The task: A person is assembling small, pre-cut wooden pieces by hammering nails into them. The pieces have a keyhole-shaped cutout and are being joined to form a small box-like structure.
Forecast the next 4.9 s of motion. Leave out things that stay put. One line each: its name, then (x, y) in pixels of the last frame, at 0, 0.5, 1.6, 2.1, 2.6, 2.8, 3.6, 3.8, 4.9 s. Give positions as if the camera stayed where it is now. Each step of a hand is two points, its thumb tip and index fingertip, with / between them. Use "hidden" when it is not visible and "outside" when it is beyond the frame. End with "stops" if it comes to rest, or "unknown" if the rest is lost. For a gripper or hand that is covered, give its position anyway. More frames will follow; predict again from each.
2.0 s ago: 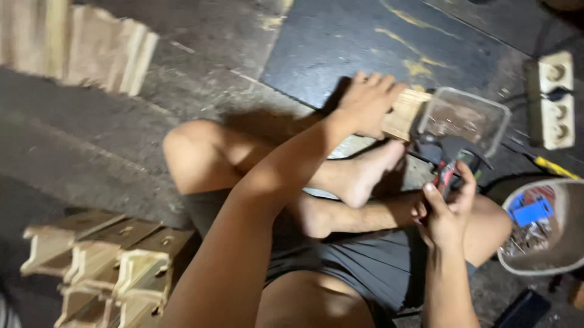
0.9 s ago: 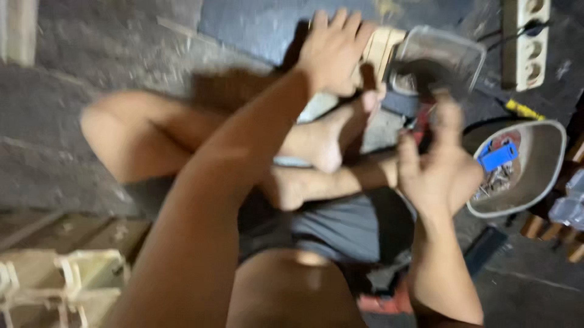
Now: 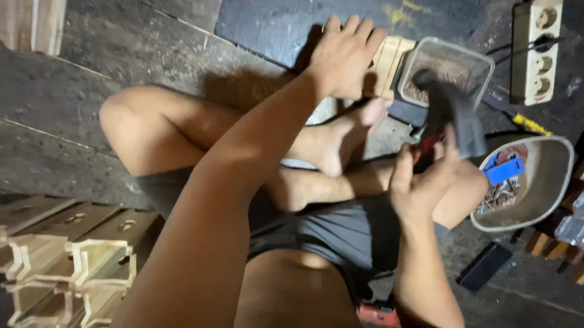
wooden box with keyhole cutout: (381, 66) (383, 66) (357, 60) (385, 97) (364, 70) (352, 58) (333, 55) (334, 55) (350, 59)
claw hammer with red and black handle: (440, 128) (427, 132) (420, 142) (394, 143) stops
left hand: (363, 87)/(382, 30) (358, 83)/(380, 30) (340, 79)/(366, 16) (355, 113)/(375, 66) (344, 92)/(342, 39) (319, 92)/(336, 29) (320, 100)/(317, 6) (320, 92)/(325, 14) (321, 89)/(321, 23)
right hand: (408, 149)/(448, 128) (398, 154)/(428, 131) (414, 150)/(421, 146) (471, 74)/(446, 44) (378, 89)/(410, 62) (363, 84)/(384, 66) (331, 96)/(344, 19) (333, 96)/(346, 23) (431, 94)/(432, 97)

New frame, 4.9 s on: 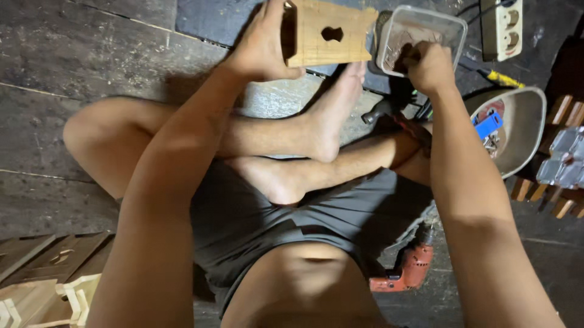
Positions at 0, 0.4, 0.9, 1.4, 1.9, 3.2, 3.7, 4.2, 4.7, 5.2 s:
wooden box with keyhole cutout: (328, 34) (324, 41) (323, 44) (322, 46) (304, 42) (327, 34) (323, 35) (325, 33) (323, 34) (326, 26)
claw hammer with red and black handle: (400, 121) (400, 121) (400, 121) (400, 121) (400, 121) (434, 85) (371, 75) (350, 73) (371, 83) (350, 78)
left hand: (302, 70)/outside (302, 70)/(293, 23) unknown
right hand: (410, 60)/(411, 62) (429, 51)/(431, 54) unknown

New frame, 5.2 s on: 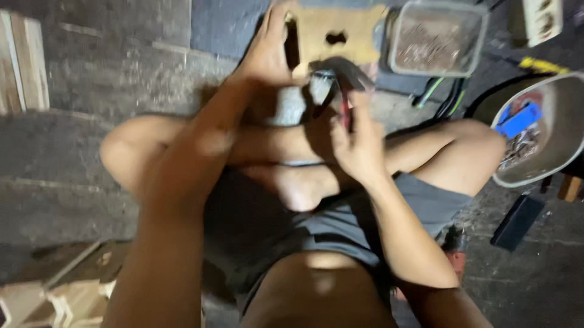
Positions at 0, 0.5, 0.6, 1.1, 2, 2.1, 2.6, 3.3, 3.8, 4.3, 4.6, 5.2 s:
wooden box with keyhole cutout: (334, 38) (340, 34) (336, 38) (341, 39) (332, 34) (330, 33) (332, 36) (335, 35) (336, 32) (339, 24) (340, 35) (336, 33)
claw hammer with red and black handle: (345, 96) (350, 89) (372, 94) (362, 89) (412, 125) (418, 124) (432, 112) (432, 112) (432, 112) (432, 112) (432, 112) (409, 94)
left hand: (308, 78)/(295, 10) (311, 76)/(297, 4) (309, 75)/(299, 10) (311, 82)/(297, 11) (310, 58)/(284, 22) (309, 57)/(282, 25) (333, 31)/(320, 23) (336, 29)/(325, 21) (337, 29)/(324, 25) (335, 27)/(320, 26) (328, 31)/(317, 25) (325, 27)/(309, 23)
right hand: (345, 120)/(362, 92) (349, 117)/(358, 94) (350, 121)/(363, 104) (343, 123)/(350, 97) (395, 134)/(399, 121) (401, 137)/(404, 126) (422, 49)/(426, 39) (420, 26)/(424, 18) (345, 56)/(349, 41) (338, 60)/(335, 53) (394, 86)/(423, 68) (397, 128)/(420, 84)

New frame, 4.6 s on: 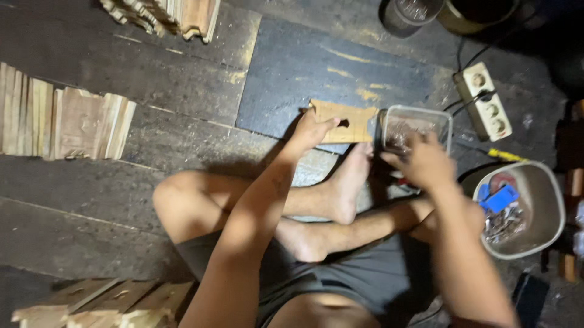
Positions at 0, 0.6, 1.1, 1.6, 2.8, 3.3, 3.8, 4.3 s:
wooden box with keyhole cutout: (342, 123) (339, 122) (338, 120) (342, 121) (337, 126) (336, 112) (350, 117) (336, 124)
claw hammer with red and black handle: (401, 181) (393, 165) (379, 150) (380, 160) (359, 159) (406, 181) (405, 186) (400, 189)
left hand: (333, 120)/(326, 116) (332, 117)/(321, 114) (335, 117)/(322, 115) (331, 119)/(319, 115) (331, 120)/(321, 116) (341, 109)/(330, 95) (355, 138)/(353, 86) (327, 153)/(323, 105)
right hand: (383, 160)/(404, 149) (385, 189)/(400, 158) (369, 173)/(384, 148) (365, 176)/(378, 155) (361, 177)/(367, 158) (401, 194)/(410, 173) (405, 188)/(410, 182) (401, 137)/(402, 133)

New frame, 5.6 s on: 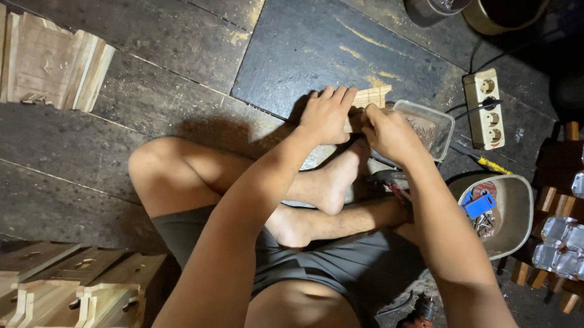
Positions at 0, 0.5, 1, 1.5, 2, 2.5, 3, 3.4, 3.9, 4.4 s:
wooden box with keyhole cutout: (365, 105) (366, 105) (363, 110) (364, 110) (363, 109) (363, 119) (367, 103) (365, 106) (368, 107) (375, 110)
claw hammer with red and black handle: (392, 186) (392, 186) (394, 188) (408, 145) (399, 154) (396, 159) (381, 145) (392, 155) (372, 154) (387, 190)
left hand: (345, 137)/(354, 90) (344, 133)/(356, 89) (348, 136)/(355, 86) (347, 132)/(353, 90) (342, 128)/(354, 89) (350, 124)/(353, 93) (344, 129)/(353, 90) (347, 132)/(351, 93) (344, 134)/(353, 93) (364, 139)/(374, 81)
right hand: (366, 130)/(368, 122) (359, 131)/(359, 130) (385, 198)/(404, 200) (403, 169)/(417, 138) (390, 176)/(396, 150) (391, 175)/(404, 153) (376, 169)/(385, 142) (373, 177)/(382, 154) (373, 172)/(378, 151) (379, 201)/(383, 189)

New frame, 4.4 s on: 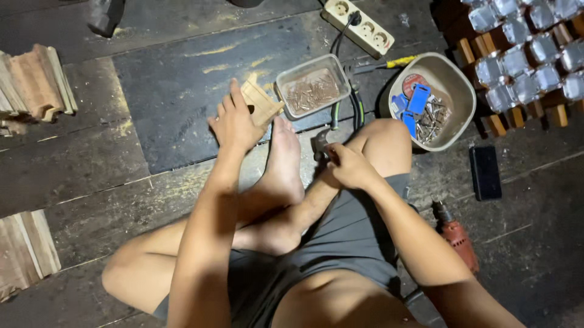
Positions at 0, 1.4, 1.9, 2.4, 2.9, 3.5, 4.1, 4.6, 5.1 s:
wooden box with keyhole cutout: (255, 104) (281, 199) (207, 256) outside outside outside outside stops
left hand: (267, 131)/(235, 84) (277, 259)/(206, 195) (206, 294)/(152, 277) outside outside outside (35, 224)/outside (19, 256)/outside (15, 253)/outside
right hand: (325, 165)/(324, 153) (312, 167)/(297, 175) (250, 275)/(200, 209) (267, 190)/(254, 167) (274, 183)/(264, 165) (274, 182)/(266, 165) (265, 176)/(266, 171) stops

